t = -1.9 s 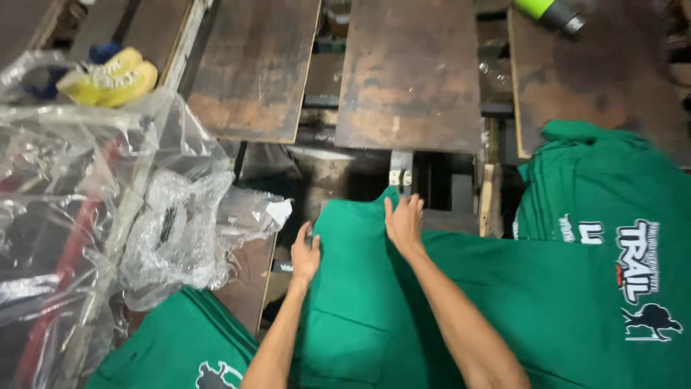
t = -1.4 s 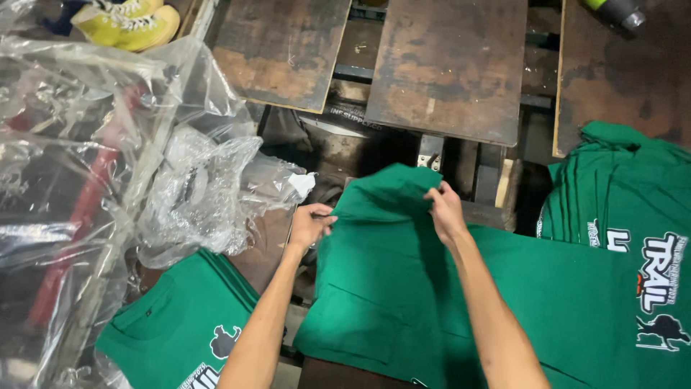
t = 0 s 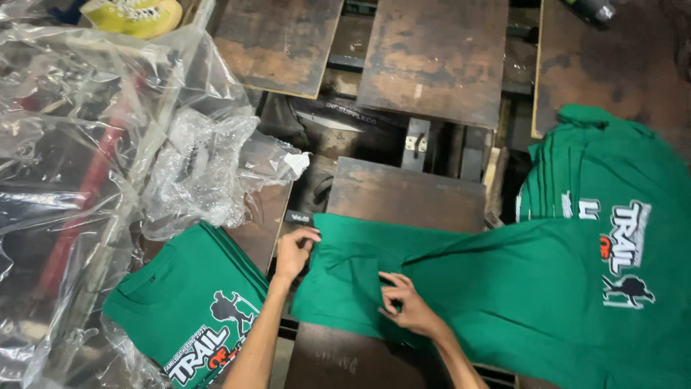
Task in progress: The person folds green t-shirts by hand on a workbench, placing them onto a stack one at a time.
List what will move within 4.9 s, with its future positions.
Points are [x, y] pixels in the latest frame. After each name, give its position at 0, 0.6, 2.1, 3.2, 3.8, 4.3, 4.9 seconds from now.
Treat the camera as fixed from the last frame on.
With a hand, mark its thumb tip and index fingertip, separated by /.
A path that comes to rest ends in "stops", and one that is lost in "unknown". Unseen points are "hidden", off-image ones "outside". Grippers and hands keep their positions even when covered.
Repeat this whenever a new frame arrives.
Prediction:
green printed t-shirt: [443, 286] [432, 294] [460, 296] [451, 300] [449, 303] stops
left hand: [310, 242]/[320, 240] [337, 308]/[350, 297] [437, 270]/[445, 267] [436, 274]/[436, 270] [461, 303]/[470, 293] [464, 300]/[470, 294] [516, 313]/[529, 303]
right hand: [380, 309]/[395, 311] [382, 336]/[382, 341] [595, 268]/[590, 257] [604, 289]/[598, 277] [587, 287]/[599, 269] [605, 273]/[614, 267] [609, 330]/[618, 325]

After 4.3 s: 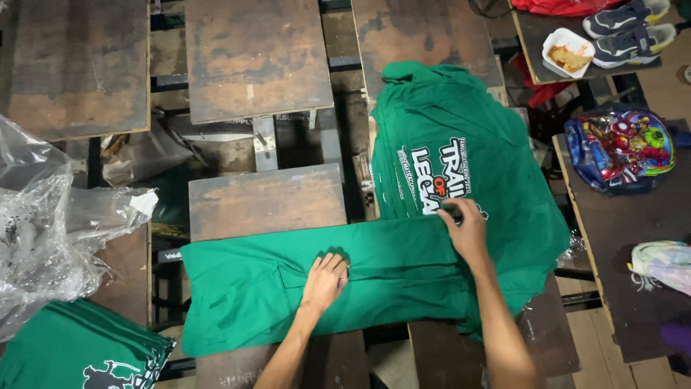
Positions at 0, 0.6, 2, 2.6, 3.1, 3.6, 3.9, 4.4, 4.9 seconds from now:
left hand: [345, 275]/[348, 268] [392, 269]/[398, 257] [232, 321]/[206, 324] [200, 334]/[181, 325] [220, 336]/[196, 325] [194, 246]/[193, 231] [199, 246]/[193, 243] [168, 256]/[163, 251] [209, 345]/[197, 345]
right hand: [438, 211]/[444, 203] [453, 258]/[458, 252] [291, 303]/[296, 296] [274, 321]/[285, 309] [269, 330]/[266, 325] [283, 255]/[279, 248] [261, 240]/[264, 238] [264, 253]/[264, 245] [272, 322]/[281, 311]

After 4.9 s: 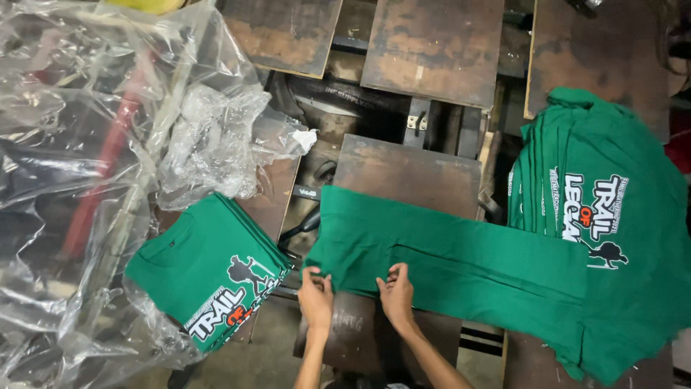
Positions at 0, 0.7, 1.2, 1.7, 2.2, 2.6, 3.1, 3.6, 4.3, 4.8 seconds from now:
left hand: [327, 276]/[319, 272] [334, 252]/[323, 245] [316, 231]/[310, 227] [325, 240]/[309, 226] [326, 242]/[312, 227] [368, 265]/[370, 244] [388, 269]/[381, 246] [493, 334]/[514, 328] [560, 345]/[568, 341] [560, 342]/[569, 332]
right hand: [378, 278]/[391, 272] [398, 250]/[385, 242] [396, 237]/[398, 223] [385, 242]/[388, 240] [392, 244]/[395, 239] [370, 294]/[367, 280] [410, 354]/[408, 340] [574, 321]/[575, 312] [570, 248]/[572, 239] [587, 256]/[583, 252]

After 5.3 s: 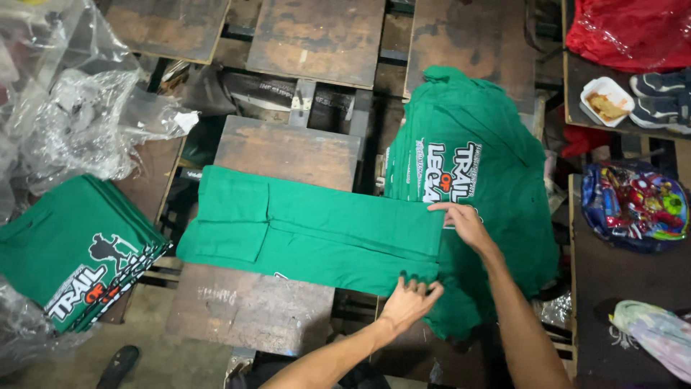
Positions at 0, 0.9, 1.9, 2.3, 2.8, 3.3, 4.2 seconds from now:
green printed t-shirt: [315, 236] [285, 228] [269, 224] [270, 221] [272, 222] stops
left hand: [426, 293]/[432, 287] [362, 276]/[370, 257] [339, 253]/[335, 238] [320, 245]/[313, 239] [318, 245]/[320, 232] [358, 282]/[361, 287] [364, 281]/[353, 287]
right hand: [450, 209]/[430, 209] [385, 208]/[379, 202] [355, 229]/[347, 224] [328, 217]/[324, 218] [323, 223]/[318, 225] [373, 199]/[369, 187] [362, 204]/[360, 195]

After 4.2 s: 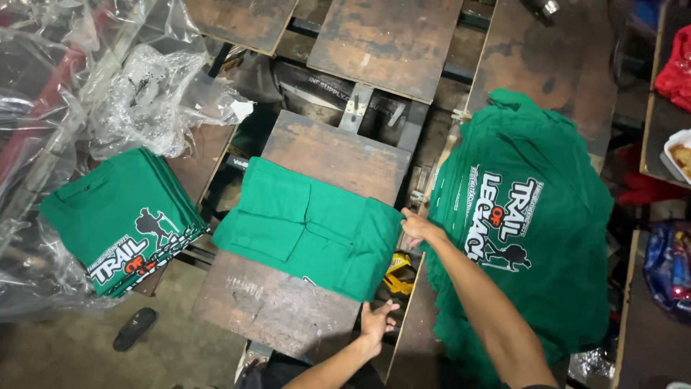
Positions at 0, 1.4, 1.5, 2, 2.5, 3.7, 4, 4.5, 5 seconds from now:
green printed t-shirt: [309, 229] [323, 239] [322, 238] [318, 238] [319, 239] [324, 242] [320, 243] [337, 255] [292, 249]
left hand: [392, 300]/[379, 303] [399, 310]/[407, 314] [400, 312]/[405, 311] [403, 318]/[408, 316] [406, 318]/[411, 317] [414, 318]/[403, 307] [404, 319]/[402, 315] [434, 335]/[437, 332] [341, 314]/[339, 309]
right hand: [402, 220]/[401, 210] [427, 215]/[428, 225] [420, 217]/[424, 225] [423, 218]/[427, 226] [425, 221]/[433, 230] [437, 230]/[419, 221] [432, 223]/[420, 217] [461, 229]/[447, 226] [385, 207]/[378, 200]

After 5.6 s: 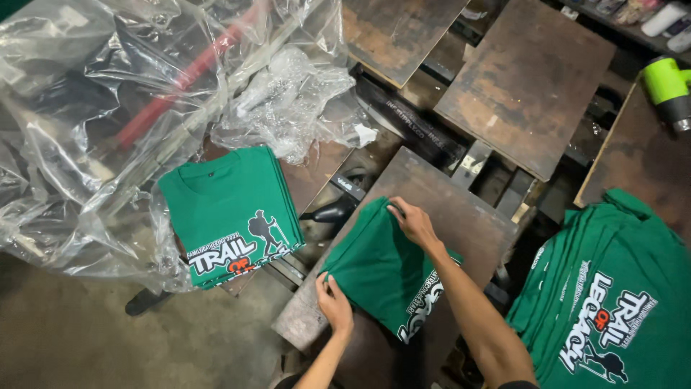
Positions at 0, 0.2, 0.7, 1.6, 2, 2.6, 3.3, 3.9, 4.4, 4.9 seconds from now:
green printed t-shirt: [389, 270] [388, 267] [391, 261] [392, 288] [383, 295] stops
left hand: [329, 278]/[328, 273] [327, 275]/[326, 270] [335, 271]/[320, 261] [361, 288]/[341, 224] [380, 245]/[375, 232] [363, 246]/[354, 237] [358, 250]/[354, 243] stops
right hand: [388, 210]/[389, 204] [383, 206]/[384, 204] [378, 235]/[378, 226] [428, 306]/[426, 298] [442, 281]/[446, 274] [446, 293]/[446, 296] [438, 292]/[437, 293] [431, 293]/[432, 293] [430, 289]/[436, 290] [443, 297]/[444, 297]

